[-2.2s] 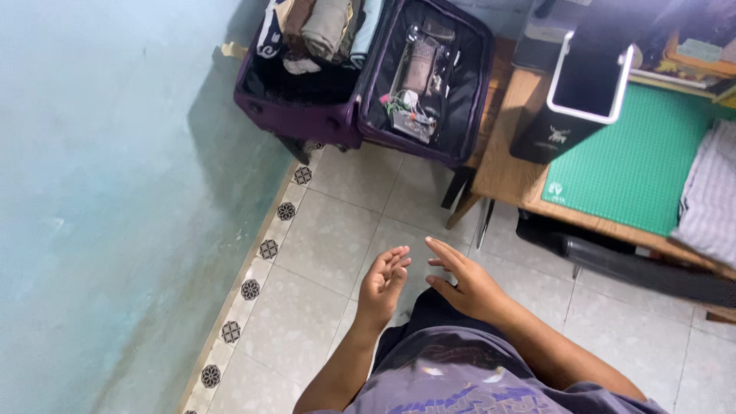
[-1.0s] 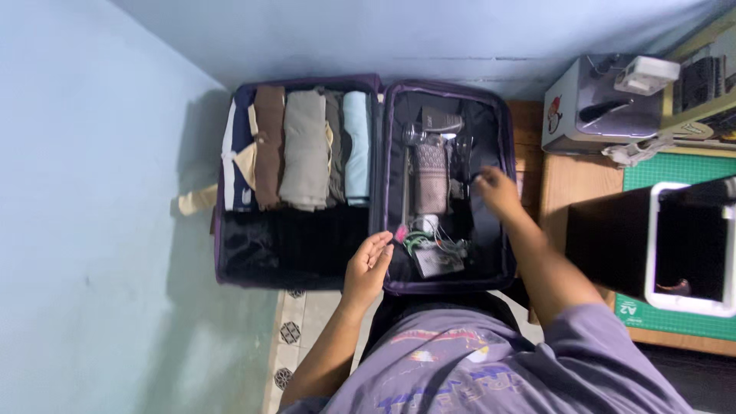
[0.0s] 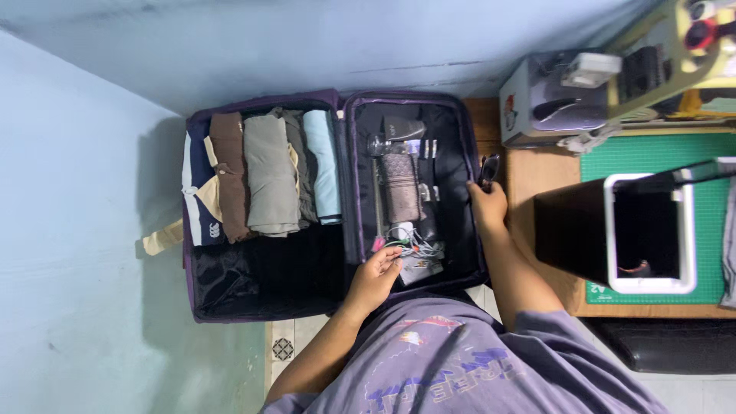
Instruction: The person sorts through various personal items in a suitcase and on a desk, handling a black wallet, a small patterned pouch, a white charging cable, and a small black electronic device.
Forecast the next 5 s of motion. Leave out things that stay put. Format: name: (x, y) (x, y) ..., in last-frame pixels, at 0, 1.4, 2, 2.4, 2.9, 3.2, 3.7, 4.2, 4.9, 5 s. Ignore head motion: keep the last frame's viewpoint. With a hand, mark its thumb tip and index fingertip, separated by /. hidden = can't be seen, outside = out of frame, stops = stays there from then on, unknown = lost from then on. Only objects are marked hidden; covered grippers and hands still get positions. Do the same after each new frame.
black sunglasses: (489, 170) (713, 333) outside outside outside outside outside outside outside outside
left hand: (400, 263)/(401, 251) (567, 275)/(568, 267) (662, 322)/(673, 279) (651, 304)/(658, 280) (602, 275)/(597, 253) (599, 272)/(594, 251) (589, 270)/(583, 249) (584, 272)/(576, 248) stops
right hand: (470, 185)/(482, 189) (569, 319)/(577, 286) outside outside outside outside outside outside outside outside

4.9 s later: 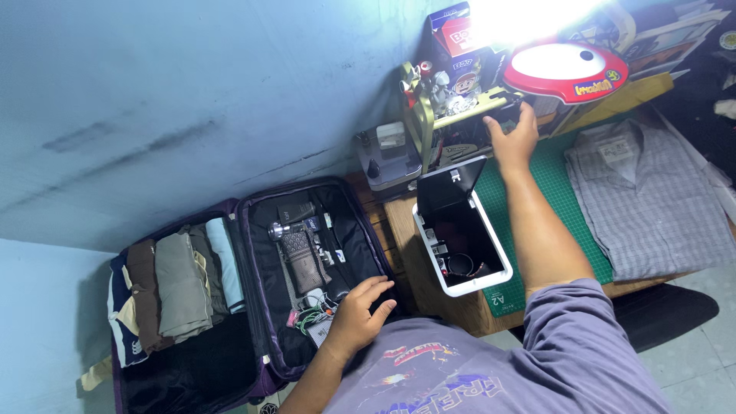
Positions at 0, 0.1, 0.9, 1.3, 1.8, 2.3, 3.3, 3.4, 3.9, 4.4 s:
white plug adapter: hidden hidden hidden hidden hidden hidden (327, 257) (337, 263) (397, 323) (537, 322)
left hand: (394, 302)/(391, 284) (394, 302)/(391, 282) (415, 309)/(415, 287) (397, 310)/(386, 277) (282, 346)/(265, 324) (272, 340)/(265, 325) (283, 335)/(282, 319) (287, 334)/(289, 319) (379, 337)/(387, 317) (500, 352)/(509, 334)
right hand: (488, 120)/(519, 103) (488, 121)/(520, 105) (532, 233)/(541, 225) (488, 276)/(512, 256) (359, 324)/(363, 303) (318, 278)/(323, 259) (330, 266)/(333, 253) (334, 274)/(348, 260) (391, 338)/(404, 319) (526, 330)/(544, 315)

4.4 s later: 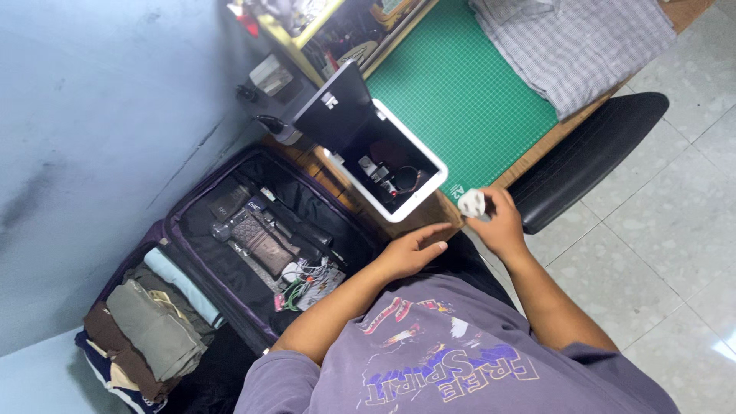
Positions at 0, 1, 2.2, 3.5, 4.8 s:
white plug adapter: (471, 204) (439, 140) stops
black wallet: hidden hidden hidden (271, 337) (489, 306)
left hand: (443, 249)/(449, 228) (430, 239)/(430, 217) (291, 357)/(282, 341) (320, 300)/(315, 282) (483, 335)/(481, 289)
right hand: (465, 215)/(475, 194) (443, 140)/(441, 113) (314, 250)/(309, 240) (333, 311)/(342, 277) (444, 290)/(465, 274)

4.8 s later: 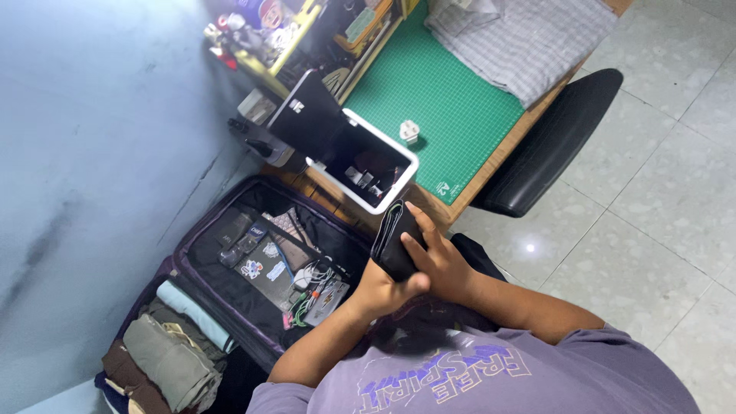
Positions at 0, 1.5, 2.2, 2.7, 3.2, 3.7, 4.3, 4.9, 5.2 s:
black wallet: (396, 239) (626, 31) outside outside outside hidden hidden hidden hidden
patterned pink pouch: (292, 236) (292, 236) (292, 236) (292, 236) (292, 236) (292, 236) (292, 236) (292, 236) (282, 213)
left hand: (426, 285)/(425, 247) (561, 104)/(542, 90) outside outside (600, 68)/(558, 53) (541, 309)/(508, 303) (454, 407)/(433, 385) (328, 305)/(316, 302) (322, 298)/(316, 292)
right hand: (402, 259)/(404, 233) (593, 88)/(579, 82) outside outside (675, 36)/outside (573, 257)/(560, 235) (464, 356)/(415, 369) (281, 221)/(285, 223) (278, 213)/(285, 214)

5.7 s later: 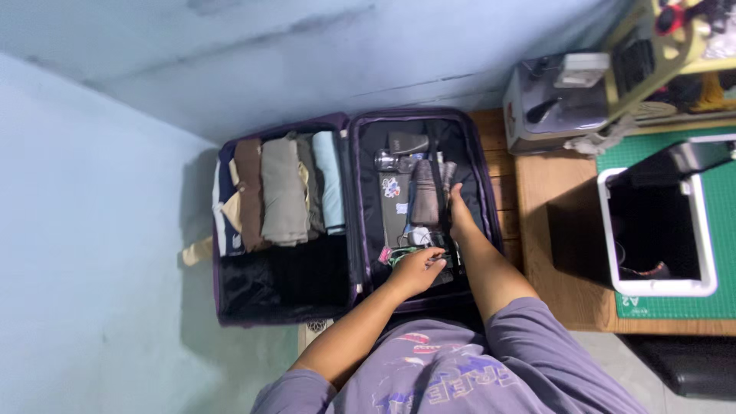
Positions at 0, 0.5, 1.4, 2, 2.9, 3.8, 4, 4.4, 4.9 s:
patterned pink pouch: (432, 192) (446, 186) (501, 245) (487, 243) (549, 306) outside outside outside outside
black lidded bin with white rim: (650, 232) (650, 232) (650, 232) (650, 232) (650, 232) (667, 269) (681, 279) stops
long thin black stick: (443, 209) (438, 204) hidden hidden (457, 202) stops
left hand: (442, 264)/(441, 252) (447, 276)/(447, 266) (515, 255)/(518, 241) (476, 230)/(486, 229) (550, 289)/(544, 281) (619, 323)/(613, 310) (634, 334)/(624, 316) (633, 337)/(622, 323) (634, 339)/(626, 327)
right hand: (441, 185)/(433, 194) (443, 192)/(450, 191) (514, 310)/(549, 259) (501, 314)/(515, 290) (529, 334)/(545, 301) outside outside outside outside

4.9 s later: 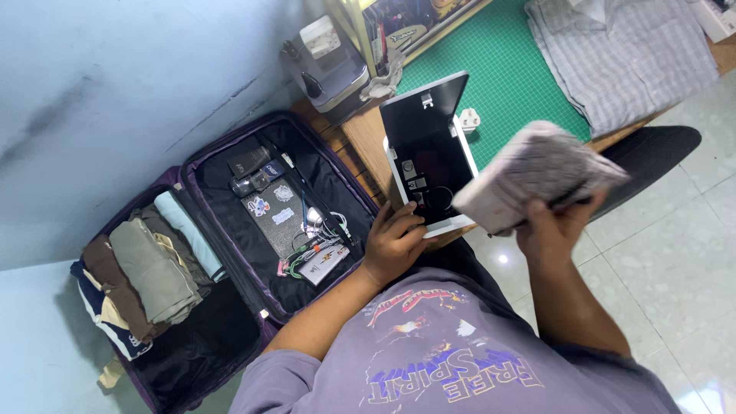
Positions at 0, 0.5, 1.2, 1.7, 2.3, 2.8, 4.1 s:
patterned pink pouch: (535, 178) (424, 177) (421, 168) (417, 167) (418, 168) (418, 153) (426, 172)
left hand: (432, 239)/(422, 234) (431, 241)/(421, 234) (433, 241)/(423, 233) (433, 243)/(423, 232) (433, 245)/(420, 229) (411, 173)/(402, 130) (401, 167)/(407, 134)
right hand: (539, 202)/(588, 159) (436, 174)/(445, 144) (433, 158)/(435, 145) (435, 166)/(428, 148) (434, 167)/(430, 147) (443, 159)/(452, 126) (443, 191)/(435, 186)

